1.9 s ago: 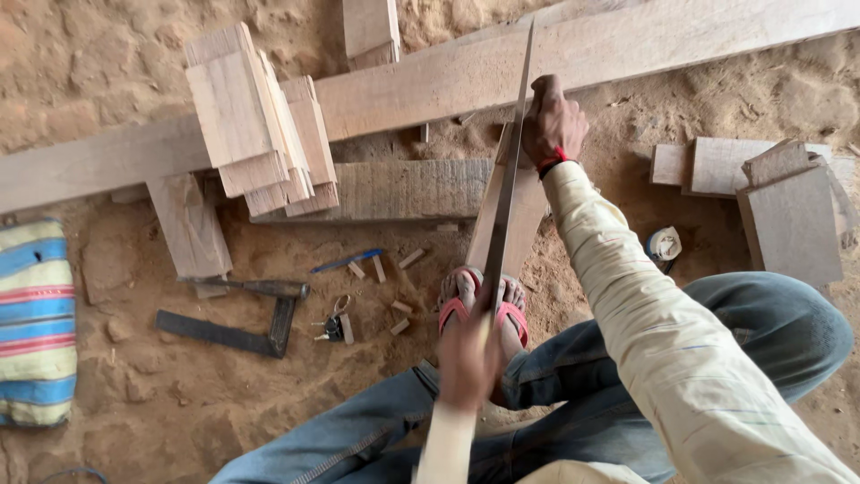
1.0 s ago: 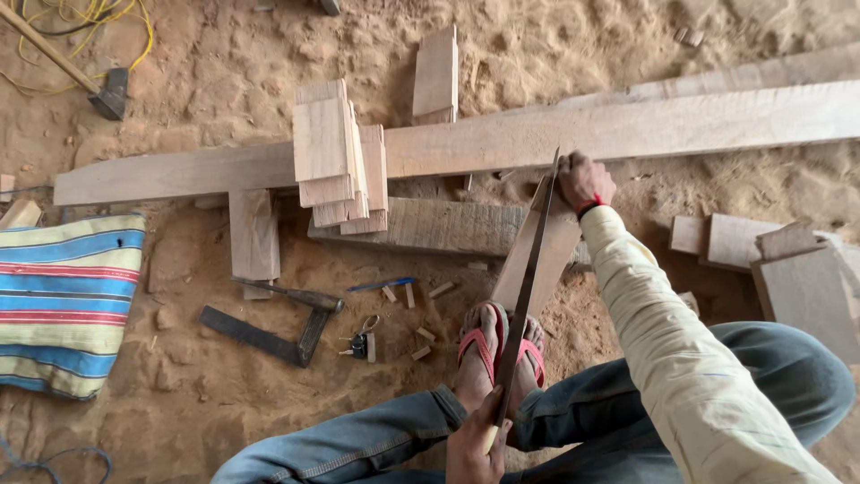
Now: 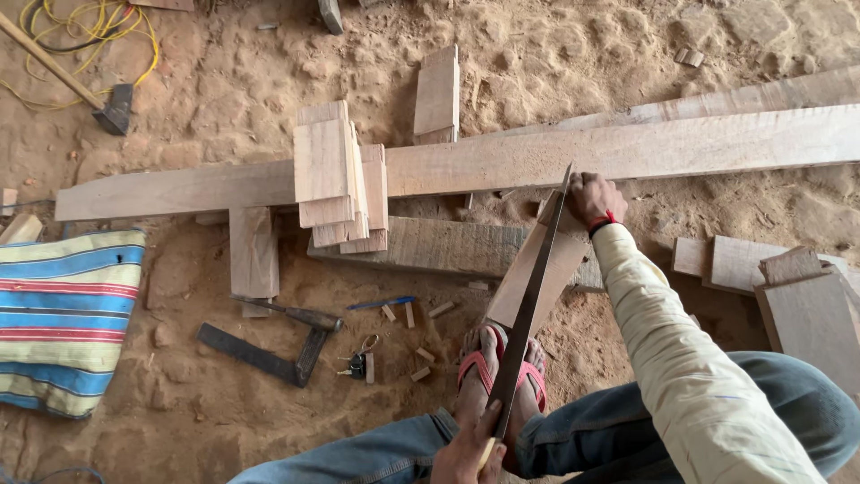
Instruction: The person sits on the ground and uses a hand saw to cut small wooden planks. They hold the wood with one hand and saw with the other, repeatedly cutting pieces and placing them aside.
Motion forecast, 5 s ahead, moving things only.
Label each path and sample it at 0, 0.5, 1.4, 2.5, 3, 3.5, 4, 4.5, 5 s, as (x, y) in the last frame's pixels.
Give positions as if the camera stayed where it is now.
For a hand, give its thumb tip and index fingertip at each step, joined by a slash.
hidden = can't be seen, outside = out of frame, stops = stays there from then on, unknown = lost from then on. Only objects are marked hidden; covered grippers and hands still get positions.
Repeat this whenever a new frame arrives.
hand saw with pale handle: (523, 323) (528, 323) (524, 317) (580, 164) (542, 266) (512, 347) (534, 267) (521, 329) (515, 327)
left hand: (496, 441)/(492, 401) (507, 447)/(499, 403) (507, 414)/(503, 373) (555, 249)/(561, 224) (527, 356)/(526, 352) (484, 437)/(489, 412) (521, 345)/(525, 319) (498, 432)/(500, 404) (497, 435)/(497, 404)

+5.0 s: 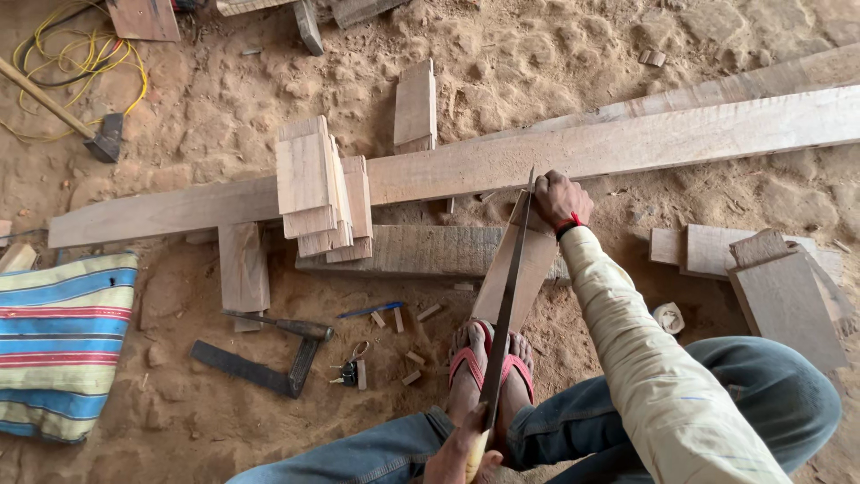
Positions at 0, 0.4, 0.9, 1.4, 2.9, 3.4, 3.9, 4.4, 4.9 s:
hand saw with pale handle: (503, 325) (504, 323) (508, 315) (515, 283) (506, 319) (498, 356) (519, 252) (543, 166) (519, 249)
left hand: (490, 434)/(488, 402) (491, 438)/(485, 404) (496, 429)/(483, 391) (511, 392)/(494, 349) (486, 428)/(489, 400) (482, 463)/(484, 436) (507, 358)/(509, 339) (526, 263)/(523, 239) (502, 346)/(507, 341)

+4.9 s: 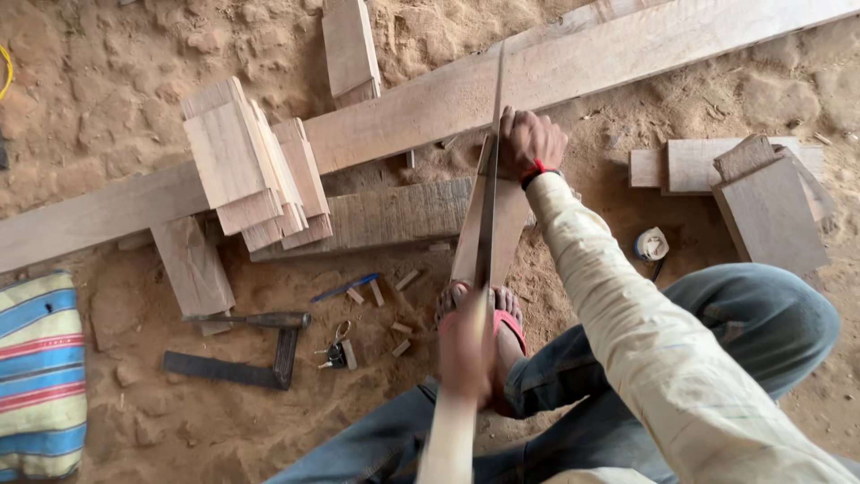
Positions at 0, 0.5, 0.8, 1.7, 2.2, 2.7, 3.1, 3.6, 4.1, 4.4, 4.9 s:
hand saw with pale handle: (489, 195) (485, 309) (500, 125) (475, 329) (401, 319) (439, 316) (460, 266) (471, 231) (490, 175) (494, 163) (500, 140)
short wooden plank with tenon: (493, 219) (494, 220) (501, 215) (492, 216) (492, 199) (483, 200) (467, 216) (465, 219) stops
left hand: (485, 301)/(489, 294) (484, 411)/(482, 393) (496, 262)/(490, 225) (460, 440)/(457, 420) (429, 444)/(416, 426) (464, 433)/(437, 415) (474, 418)/(453, 395) (493, 367)/(471, 337) (502, 300)/(481, 270) (504, 294)/(487, 264) (506, 250)/(492, 218)
right hand: (511, 110)/(519, 128) (512, 111)/(520, 128) (515, 107)/(520, 121) (510, 107)/(517, 129) (560, 132)/(535, 149) (512, 151)/(502, 159) (494, 171)/(484, 177) (504, 152)/(500, 142) (501, 155)/(500, 152) stops

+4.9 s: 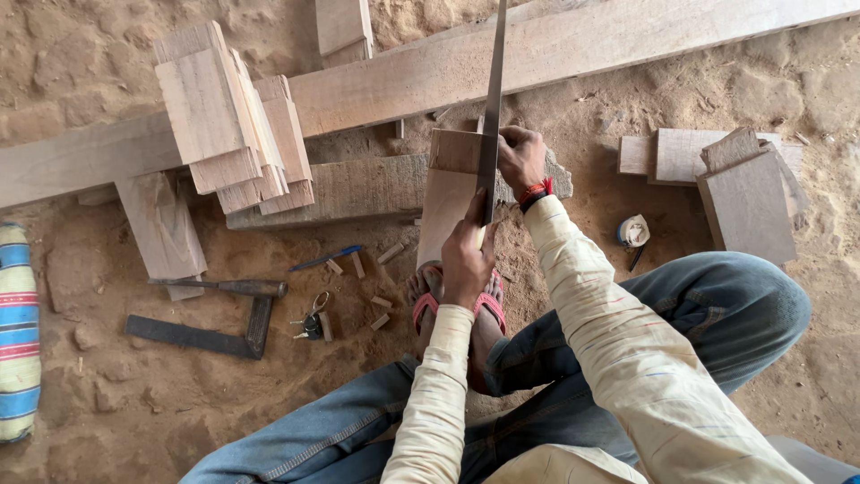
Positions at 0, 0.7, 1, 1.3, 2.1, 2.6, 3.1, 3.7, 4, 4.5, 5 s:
hand saw with pale handle: (492, 114) (480, 171) (489, 103) (474, 220) (478, 167) (467, 230) (467, 254) (470, 233) (479, 92) (469, 173) (465, 219)
left hand: (490, 228)/(479, 195) (477, 297)/(466, 268) (489, 203)/(489, 194) (473, 338)/(461, 312) (479, 278)/(473, 267) (469, 369)/(459, 343) (472, 359)/(461, 336) (476, 333)/(464, 306) (483, 185)/(478, 189) (476, 267)/(465, 254) (468, 340)/(458, 318)

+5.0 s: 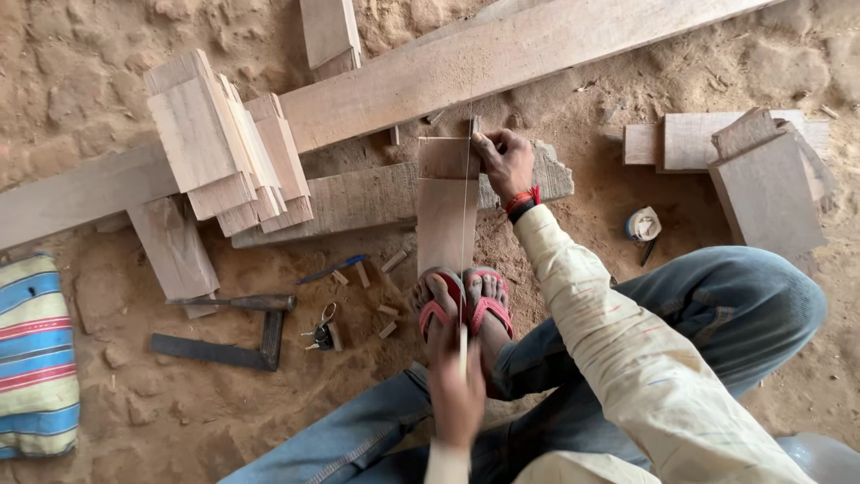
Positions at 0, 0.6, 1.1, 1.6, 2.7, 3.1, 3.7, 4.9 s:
hand saw with pale handle: (466, 222) (470, 236) (470, 275) (465, 217) (473, 146) (471, 133) (467, 257) (471, 293)
left hand: (476, 344)/(465, 322) (476, 353)/(459, 327) (476, 391)/(465, 363) (477, 325)/(472, 301) (484, 238)/(480, 221) (484, 229)/(481, 235) (476, 371)/(462, 341) (483, 400)/(467, 376)
right hand: (476, 133)/(480, 138) (477, 133)/(480, 140) (478, 133)/(482, 139) (479, 137)/(485, 142) (479, 132)/(482, 141) (476, 130)/(481, 141) (478, 125)/(477, 127) (509, 42)/(497, 97)

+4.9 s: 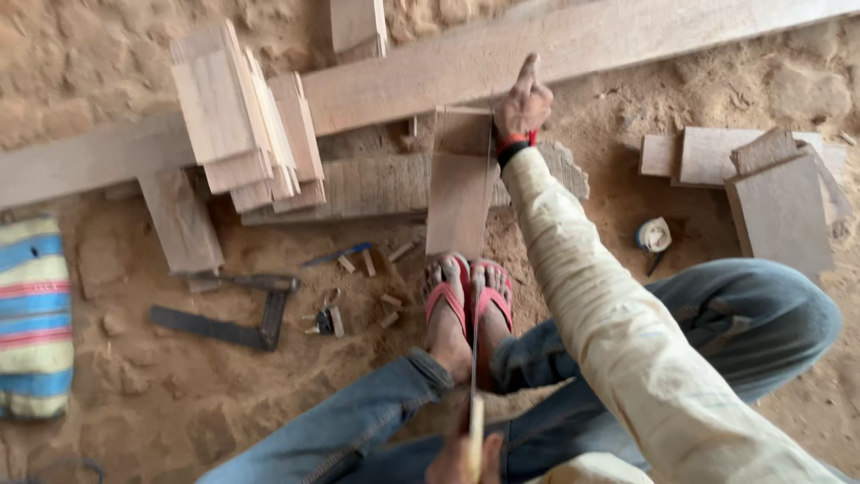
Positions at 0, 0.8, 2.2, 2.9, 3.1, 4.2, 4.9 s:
hand saw with pale handle: (477, 289) (485, 220) (480, 283) (504, 199) (486, 322) (495, 224) (484, 282)
left hand: (482, 396)/(468, 371) (495, 340)/(480, 310) (488, 425)/(456, 377) (514, 307)/(501, 265) (479, 438)/(464, 403) (491, 355)/(477, 317) (488, 416)/(458, 372)
right hand: (536, 41)/(519, 96) (530, 42)/(515, 99) (521, 41)/(510, 90) (540, 48)/(521, 97) (536, 54)/(523, 106) (552, 70)/(532, 113) (547, 70)/(525, 111)

